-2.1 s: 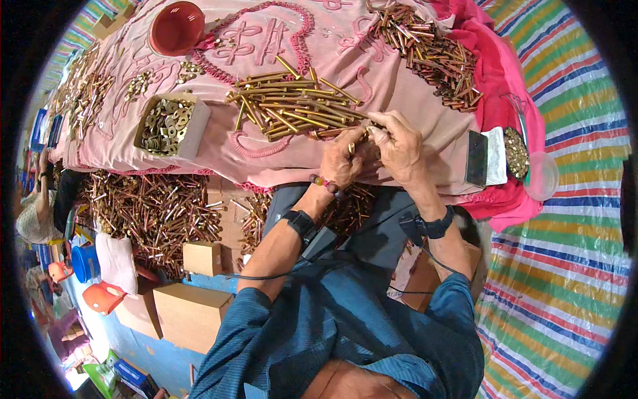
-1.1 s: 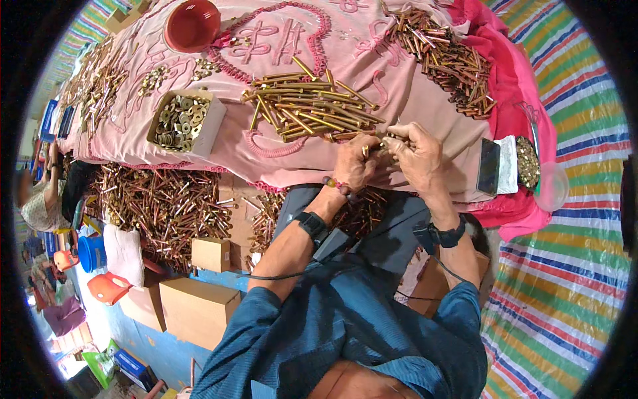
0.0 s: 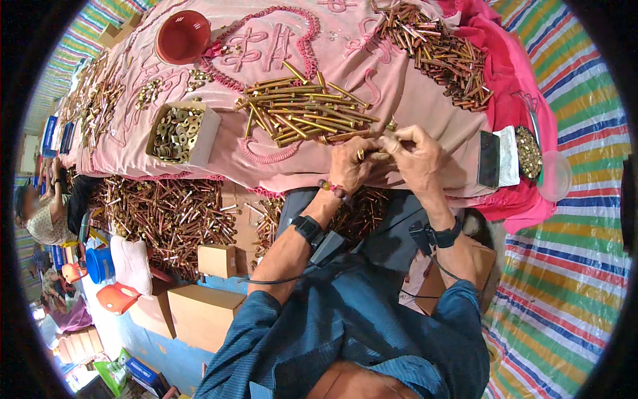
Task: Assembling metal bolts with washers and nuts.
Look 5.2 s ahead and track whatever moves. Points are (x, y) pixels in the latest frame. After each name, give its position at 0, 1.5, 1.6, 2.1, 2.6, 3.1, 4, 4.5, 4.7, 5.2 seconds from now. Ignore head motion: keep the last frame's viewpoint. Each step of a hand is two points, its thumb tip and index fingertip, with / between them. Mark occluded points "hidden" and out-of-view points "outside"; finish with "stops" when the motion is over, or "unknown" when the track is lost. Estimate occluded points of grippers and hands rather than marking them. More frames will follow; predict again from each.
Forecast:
short brass bolt: (360, 155) (333, 142) (341, 138) (350, 138) (352, 136) (356, 137) (372, 127) (378, 127) (374, 130) (365, 137)
left hand: (377, 154)/(376, 145) (350, 146)/(349, 130) (355, 144)/(357, 133) (359, 145)/(362, 141) (360, 145)/(363, 140) (361, 142)/(366, 136) (373, 144)/(370, 135) (371, 150)/(371, 134) (365, 153)/(372, 135) (366, 143)/(367, 139)
right hand: (387, 139)/(397, 138) (407, 144)/(409, 143) (410, 140)/(412, 139) (402, 132)/(406, 129) (407, 130)/(409, 132) (415, 130)/(420, 125) (399, 126)/(397, 125) (392, 131)/(386, 128) (389, 133)/(382, 132) (396, 140)/(392, 138)

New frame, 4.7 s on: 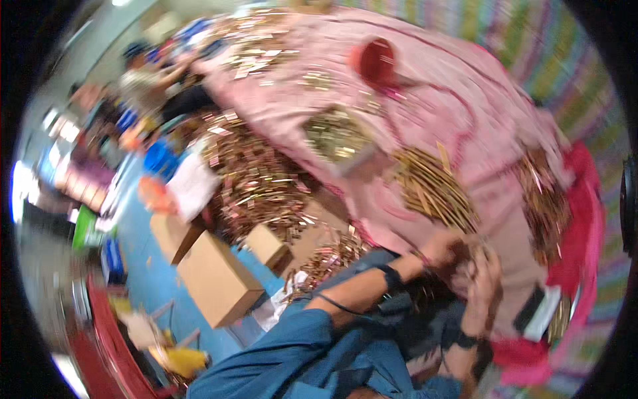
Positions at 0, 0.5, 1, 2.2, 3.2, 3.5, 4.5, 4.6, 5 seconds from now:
copper-coloured sleeved bolt: hidden hidden hidden hidden hidden hidden (515, 242) (505, 234) (490, 232)
right hand: (484, 250)/(478, 245) (485, 257)/(482, 254) (475, 237)/(474, 235) (494, 266)/(495, 264) (536, 257)/(535, 247) (536, 255)/(536, 252) (504, 248)/(534, 231) (494, 241)/(525, 222) (481, 236)/(502, 214)

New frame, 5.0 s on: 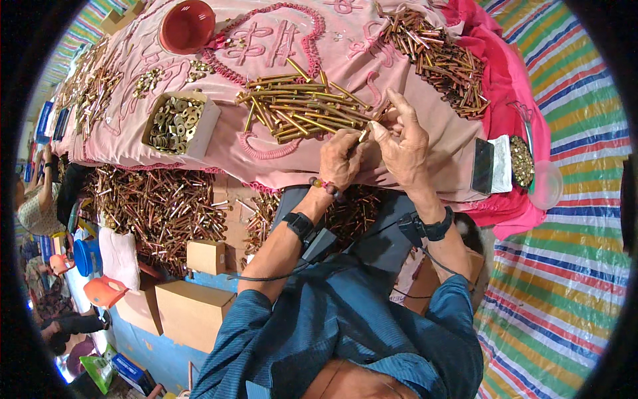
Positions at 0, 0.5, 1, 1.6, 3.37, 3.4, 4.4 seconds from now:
copper-coloured sleeved bolt: (382, 115) (403, 135) (391, 130) (391, 127) (392, 130) (392, 130) (375, 130)
left hand: (365, 145)/(364, 137) (360, 144)/(358, 132) (360, 141)/(356, 136) (362, 140)/(359, 136) (365, 143)/(364, 130) (362, 142)/(361, 130) (354, 153)/(361, 138)
right hand: (374, 124)/(385, 90) (397, 135)/(399, 129) (386, 129)/(397, 131) (387, 123)/(382, 118) (382, 133)/(381, 123) (382, 130)/(380, 121) (363, 132)/(369, 126)

